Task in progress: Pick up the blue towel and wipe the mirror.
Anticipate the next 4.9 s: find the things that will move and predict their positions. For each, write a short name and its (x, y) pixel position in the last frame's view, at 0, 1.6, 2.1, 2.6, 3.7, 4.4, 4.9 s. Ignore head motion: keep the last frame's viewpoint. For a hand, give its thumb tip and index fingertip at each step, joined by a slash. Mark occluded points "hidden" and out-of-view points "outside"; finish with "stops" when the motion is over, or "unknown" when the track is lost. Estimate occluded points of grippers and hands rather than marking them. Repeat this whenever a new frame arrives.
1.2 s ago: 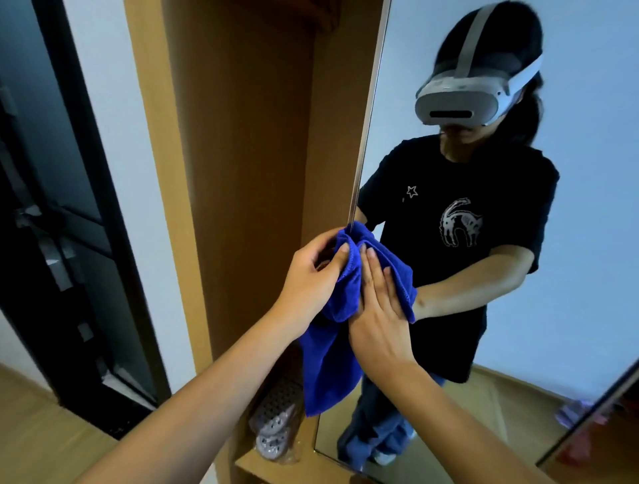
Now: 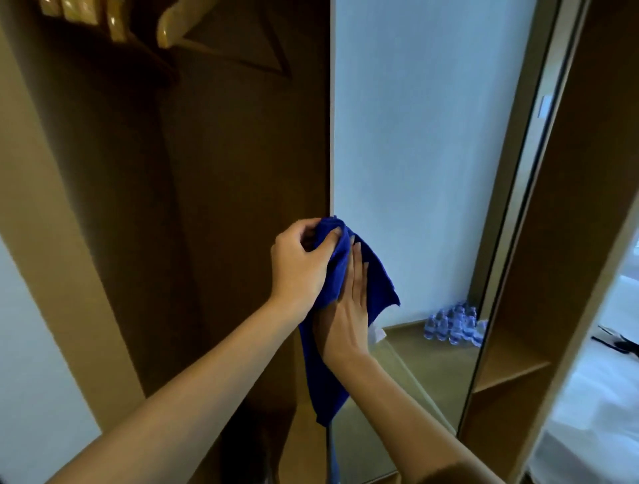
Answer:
blue towel: (337, 294) (332, 308) (330, 291) (332, 292) (352, 271) (360, 189) (359, 168)
left hand: (337, 227)/(329, 217) (343, 314)/(313, 247) (345, 310)/(330, 280) (349, 307)/(286, 257) (352, 270)/(320, 227) (354, 174)/(315, 127) (347, 135)/(317, 93)
right hand: (312, 285)/(352, 240) (321, 240)/(316, 190) (324, 217)/(320, 178) (319, 216)/(318, 179) (319, 180)/(311, 145) (312, 77)/(314, 67) (309, 50)/(310, 45)

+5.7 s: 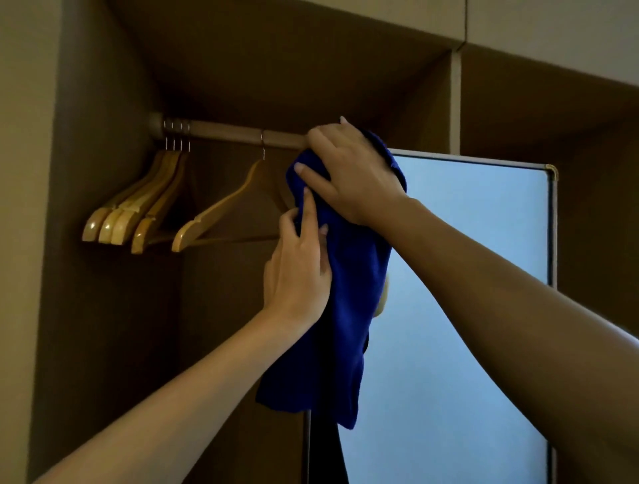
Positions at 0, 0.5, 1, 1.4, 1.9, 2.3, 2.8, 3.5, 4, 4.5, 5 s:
blue towel: (341, 277) (330, 252) (336, 260) (340, 261) (343, 259) (344, 260) (345, 261) (407, 273) (456, 276) (468, 275) (468, 285)
left hand: (329, 227)/(309, 182) (327, 175)/(313, 124) (354, 163)/(332, 130) (350, 149)/(343, 133) (385, 142)/(372, 141) (388, 136)/(371, 140) (396, 136)/(380, 135) (459, 141)/(443, 137) (520, 148)/(502, 145) (543, 151)/(523, 145) (547, 164)/(537, 149)
right hand: (298, 160)/(305, 149) (327, 142)/(334, 144) (351, 148)/(355, 147) (367, 147)/(362, 143) (396, 146)/(388, 150) (397, 146)/(392, 153) (400, 149)/(393, 150) (462, 154)/(448, 154) (517, 161)/(501, 161) (540, 167)/(522, 167) (543, 190)/(551, 163)

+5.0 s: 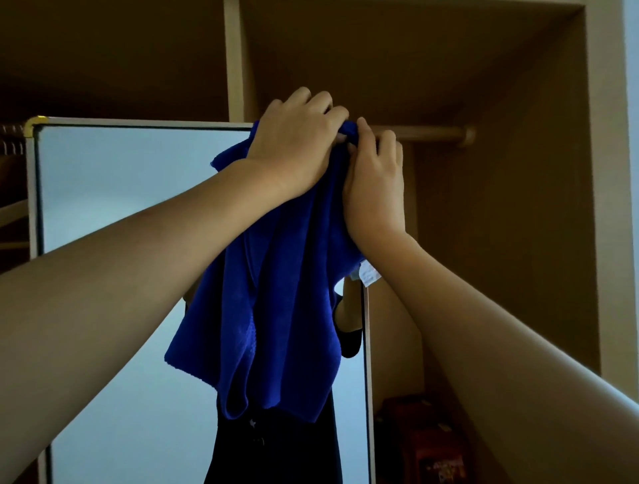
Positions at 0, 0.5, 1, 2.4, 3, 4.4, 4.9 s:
blue towel: (280, 274) (280, 287) (289, 304) (311, 265) (303, 290) (210, 433) (112, 440)
left hand: (343, 118)/(344, 100) (339, 164)/(363, 143) (342, 190)/(366, 168) (313, 126)/(315, 109) (347, 159)/(371, 129) (230, 299)/(237, 290) (157, 258)/(146, 256)
right hand: (357, 151)/(366, 116) (358, 196)/(368, 162) (359, 222)/(369, 188) (339, 128)/(335, 117) (363, 179)/(353, 182) (274, 294)/(268, 268) (105, 350)/(151, 269)

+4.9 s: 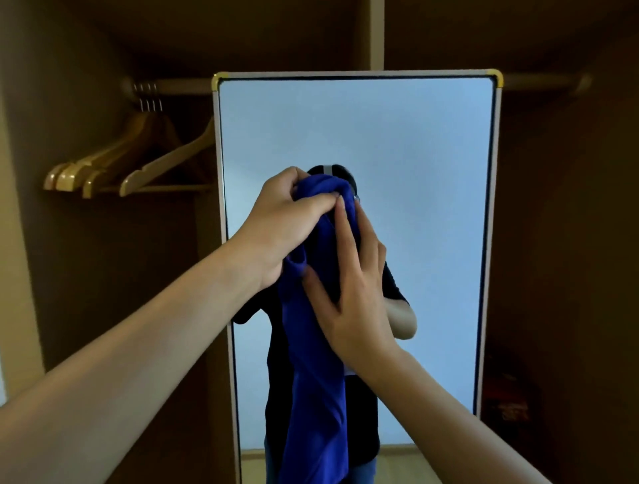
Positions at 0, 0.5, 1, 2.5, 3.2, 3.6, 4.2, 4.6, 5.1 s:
blue towel: (318, 324) (302, 248) (289, 272) (414, 259) (450, 260) (469, 249) (373, 295) (332, 328) (294, 319)
left hand: (336, 191)/(328, 190) (212, 215)/(233, 217) (219, 219)/(244, 237) (213, 221)/(241, 233) (214, 222)/(237, 234) (212, 219)/(241, 231) (214, 224)/(239, 229) (211, 224)/(239, 231) (204, 216)/(243, 218)
right hand: (304, 261)/(339, 199) (302, 143)/(301, 83) (249, 193)/(237, 134) (396, 164)/(388, 120) (429, 162)/(421, 122) (458, 146)/(459, 105) (344, 214)/(339, 169) (309, 253)/(290, 213) (255, 237)/(245, 193)

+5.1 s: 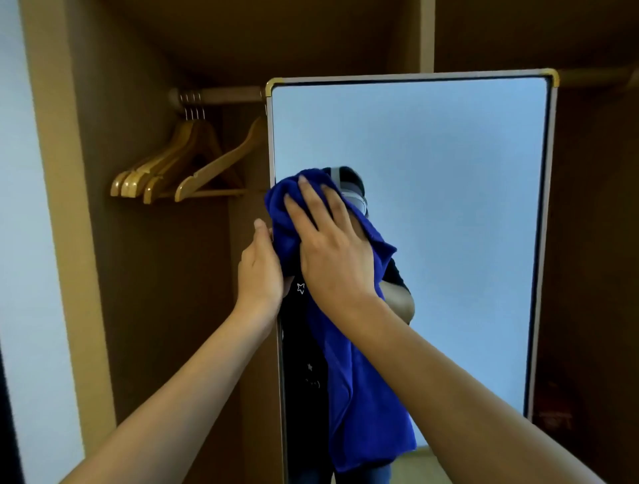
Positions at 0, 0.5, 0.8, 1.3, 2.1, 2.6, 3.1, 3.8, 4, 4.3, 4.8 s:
blue towel: (344, 319) (357, 351) (341, 339) (373, 379) (422, 375) (449, 381) (491, 340) (504, 396) (488, 421) (497, 459) (468, 421)
left hand: (259, 220)/(292, 222) (253, 233)/(287, 252) (262, 281)/(290, 294) (290, 301)/(271, 274) (291, 297)/(272, 274) (288, 295)/(270, 274) (286, 299)/(267, 280) (286, 301)/(265, 281) (289, 303)/(267, 283) (281, 311)/(265, 292) (271, 353)/(290, 360)
right hand: (305, 240)/(296, 197) (336, 270)/(322, 236) (317, 256)/(306, 218) (361, 304)/(348, 268) (421, 302)/(413, 263) (445, 308)/(438, 269) (472, 262)/(469, 221) (487, 326)/(486, 284) (464, 352)/(453, 314) (482, 389)/(474, 347) (440, 356)/(431, 316)

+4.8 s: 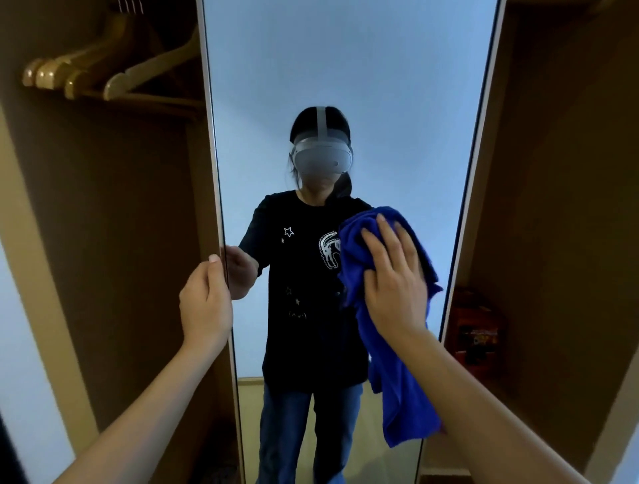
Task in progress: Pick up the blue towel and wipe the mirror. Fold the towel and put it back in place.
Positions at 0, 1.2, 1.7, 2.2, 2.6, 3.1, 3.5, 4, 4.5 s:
blue towel: (391, 317) (280, 372) (265, 367) (339, 385) (405, 378) (419, 376) (372, 362) (346, 459) outside
left hand: (213, 257)/(234, 268) (207, 252)/(234, 265) (201, 244)/(230, 267) (218, 256)/(238, 271) (220, 256)/(237, 271) (233, 263)/(224, 259) (358, 277)/(335, 245) (288, 279)/(295, 327) (323, 302)/(332, 323)
right hand: (375, 266)/(369, 228) (266, 331)/(253, 299) (250, 321)/(238, 293) (338, 333)/(331, 304) (407, 328)/(404, 299) (416, 328)/(405, 293) (398, 274)/(389, 237) (396, 334)/(376, 337) (437, 350)/(358, 388)

